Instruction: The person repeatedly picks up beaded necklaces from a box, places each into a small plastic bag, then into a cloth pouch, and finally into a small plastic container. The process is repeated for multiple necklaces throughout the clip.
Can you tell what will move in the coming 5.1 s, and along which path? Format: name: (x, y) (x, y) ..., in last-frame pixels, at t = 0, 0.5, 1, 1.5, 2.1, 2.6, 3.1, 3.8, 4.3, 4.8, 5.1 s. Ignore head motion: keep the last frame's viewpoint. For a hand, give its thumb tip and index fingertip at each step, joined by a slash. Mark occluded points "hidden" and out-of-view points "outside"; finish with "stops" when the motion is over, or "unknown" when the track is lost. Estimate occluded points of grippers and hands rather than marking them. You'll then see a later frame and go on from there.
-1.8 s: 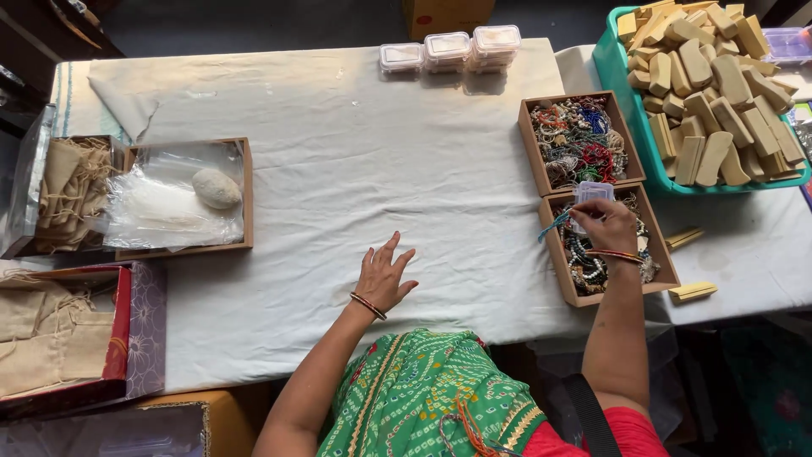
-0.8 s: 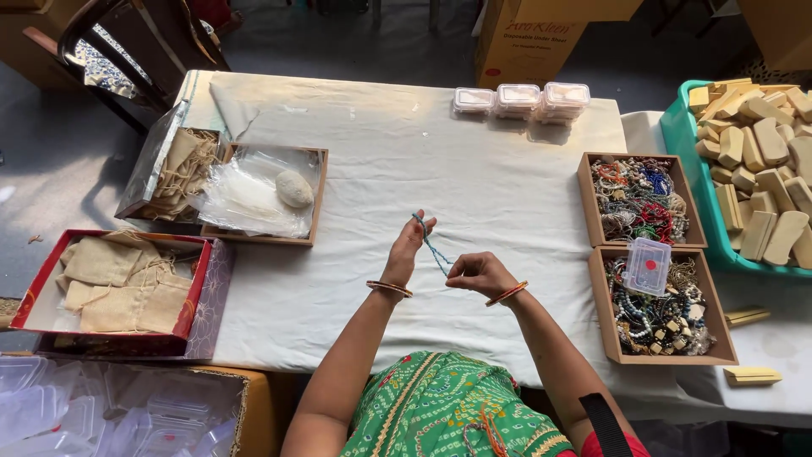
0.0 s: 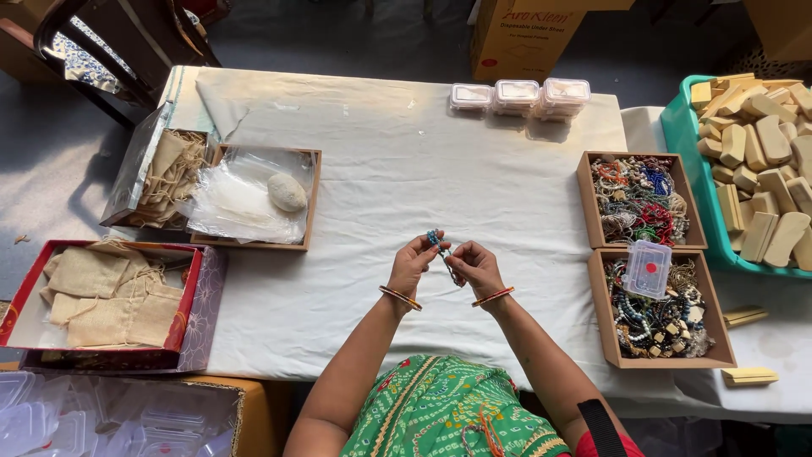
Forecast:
turquoise bead necklace: (440, 250) (444, 258) (438, 262) (430, 274) (441, 277) (446, 280) (447, 284) (453, 287) (437, 280) (420, 272) (424, 276)
small clear plastic bag: hidden hidden hidden hidden hidden (223, 173) (409, 258) (419, 244) (423, 256) (418, 275) (416, 274)
left hand: (436, 248)/(442, 235) (446, 260)/(447, 262) (433, 263)/(442, 260) (427, 264)/(423, 276) (244, 196)/(228, 188) (245, 179)/(244, 181) (382, 244)/(391, 242) (429, 267)/(426, 267) (416, 262)/(417, 264) (419, 283)/(422, 266) (411, 283)/(423, 261)
right hand: (453, 253)/(456, 255) (456, 255)/(460, 252) (444, 271)/(438, 265) (433, 270)/(427, 258) (438, 272)/(436, 266) (443, 274)/(442, 270) (446, 278)/(444, 273) (456, 283)/(453, 278) (445, 284)/(432, 276) (427, 267)/(429, 260) (424, 278)/(425, 268)

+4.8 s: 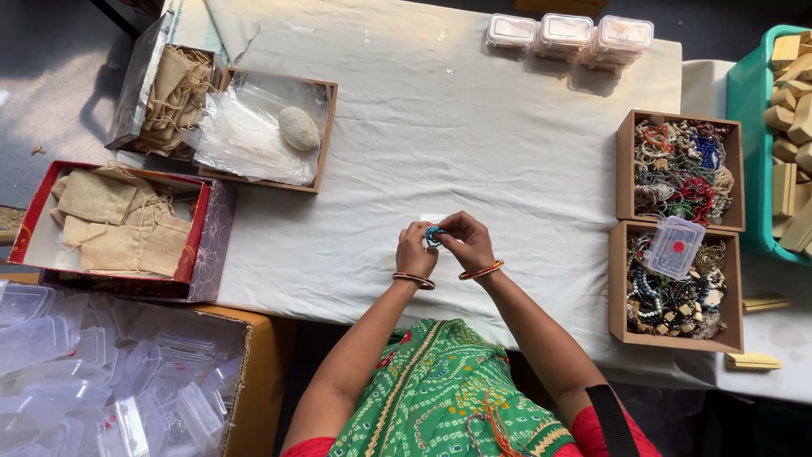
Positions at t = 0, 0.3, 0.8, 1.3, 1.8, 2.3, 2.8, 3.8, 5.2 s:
turquoise bead necklace: (433, 236) (434, 240) (420, 256) (434, 258) (428, 241) (419, 232) (436, 241) (442, 249) (440, 259)
small clear plastic bag: (430, 240) (428, 240) (426, 245) (438, 235) (435, 241) (413, 229) (438, 234) (443, 240) (440, 250)
beige cloth pouch: hidden hidden hidden hidden hidden (101, 261) (106, 254) (411, 206) (423, 220)
left hand: (431, 248)/(435, 230) (422, 247)/(437, 226) (422, 253)/(417, 230) (431, 241)/(435, 231) (421, 229)/(431, 228) (417, 222)/(415, 218) (182, 205)/(149, 189) (409, 213)/(413, 206) (419, 238)/(436, 224)
right hand: (440, 235)/(443, 227) (437, 245)/(438, 236) (442, 249)/(444, 243) (451, 243)/(450, 222) (442, 253)/(442, 240) (417, 240)/(422, 223) (439, 236)/(441, 234) (448, 241)/(449, 239) (438, 245)/(441, 244)

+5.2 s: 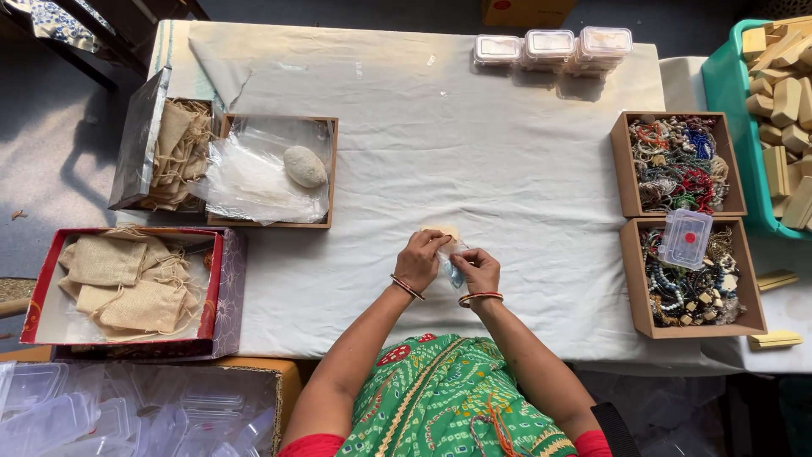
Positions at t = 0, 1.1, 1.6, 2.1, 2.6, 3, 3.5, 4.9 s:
left hand: (432, 254)/(447, 239) (433, 252)/(418, 235) (430, 257)/(424, 241) (427, 260)/(423, 236) (429, 249)/(428, 246) (441, 247)/(433, 248) stops
right hand: (450, 259)/(453, 257) (456, 250)/(461, 244) (442, 255)/(458, 249) (445, 250)/(446, 243) (444, 250)/(449, 233) (465, 243)/(466, 232) (455, 253)/(463, 249) (469, 255)/(473, 250)

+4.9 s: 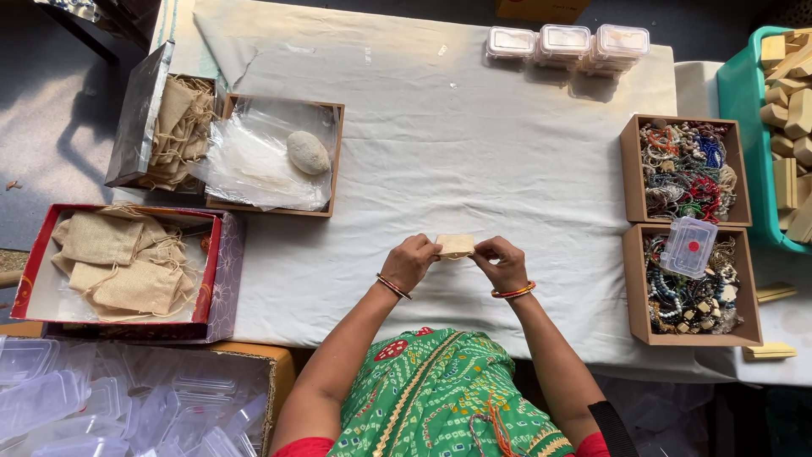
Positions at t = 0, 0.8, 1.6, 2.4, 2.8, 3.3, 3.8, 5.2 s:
beige cloth pouch: (454, 245) (458, 258) (455, 248) (457, 255) (460, 252) (453, 241) (457, 245) (423, 263)
clear plastic container: hidden hidden hidden hidden hidden (152, 416) (111, 395) (421, 260)
left hand: (438, 260)/(438, 249) (435, 278)/(445, 270) (448, 265)/(453, 254) (455, 254)/(449, 244) (318, 249)/(298, 242) (227, 385)/(178, 380) (137, 392)/(105, 393) (433, 225)/(413, 194)
right hand: (472, 251)/(477, 246) (457, 291)/(453, 280) (460, 274)/(456, 262) (459, 256)/(467, 246) (460, 249)/(461, 243) (455, 235)/(455, 234) (458, 238)/(459, 237) (431, 277)/(424, 272)

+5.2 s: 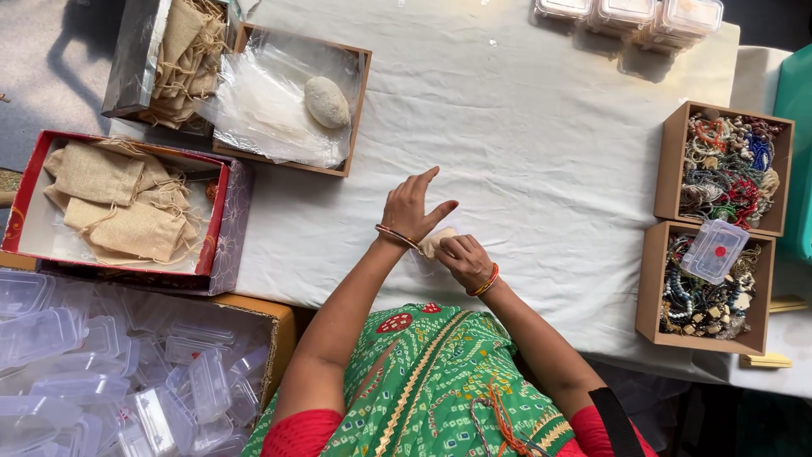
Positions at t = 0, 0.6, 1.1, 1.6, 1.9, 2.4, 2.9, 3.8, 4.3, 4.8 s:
beige cloth pouch: (438, 241) (442, 252) (461, 244) (507, 243) (542, 239) (585, 130) hidden hidden hidden hidden
clear plastic container: (439, 241) (439, 252) (461, 243) (510, 240) (545, 236) (589, 129) (625, 6) (635, 7) stops
dark blue bead necklace: hidden hidden hidden hidden hidden hidden hidden hidden (673, 293) (790, 293)
left hand: (456, 206)/(439, 168) (432, 281)/(450, 261) (451, 266)/(452, 226) (503, 249)/(504, 227) (534, 240)/(531, 228) (492, 208)/(470, 168) (487, 211)/(470, 170) (487, 200)/(471, 164) (540, 414)/(555, 417) (548, 424)/(583, 421)
right hand: (444, 257)/(437, 251) (463, 289)/(461, 280) (477, 255)/(485, 228) (522, 259)/(529, 236) (552, 255)/(554, 233) (578, 148)/(593, 126) (622, 13)/(621, 7) (702, 240)/(707, 240) (657, 285)/(671, 285) (808, 265)/(792, 265)

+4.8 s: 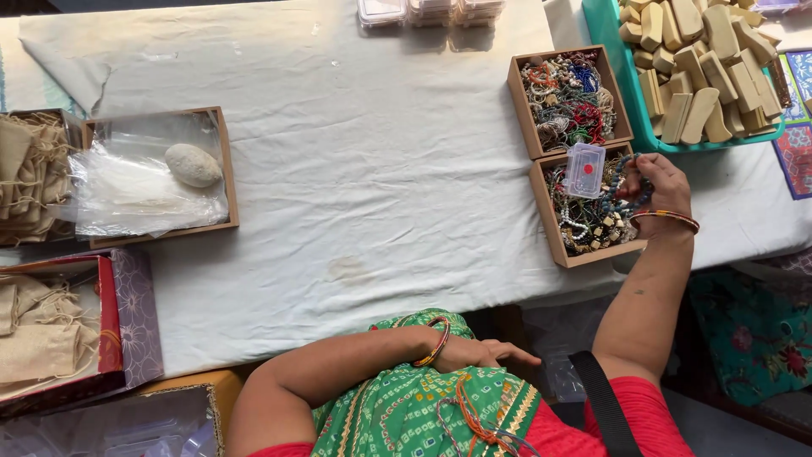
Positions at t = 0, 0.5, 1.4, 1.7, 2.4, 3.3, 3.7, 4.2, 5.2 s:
clear container with red sticker: (584, 170) (584, 170) (584, 170) (591, 164) (594, 188) stops
dark blue bead necklace: (638, 184) (433, 217) (562, 245) (597, 252) stops
white bead necklace: (574, 227) (574, 227) (583, 203) (606, 193) (358, 237) (369, 247) (361, 248) (344, 233) (350, 238)
left hand: (501, 385)/(534, 369) (426, 223)/(401, 190) (375, 233)/(375, 227) (384, 237)/(383, 229) (342, 194)/(358, 191) (372, 240)/(373, 238) (368, 227)/(374, 228) (358, 228)/(352, 209) (360, 238)/(350, 227)
right hand: (646, 157)/(637, 161) (437, 208)/(425, 198) (596, 201)/(598, 201) (634, 169)/(628, 163) (392, 225)/(403, 224) (378, 237)/(376, 228) (378, 220)/(376, 213) (373, 233)/(377, 219) (364, 235)/(347, 222)

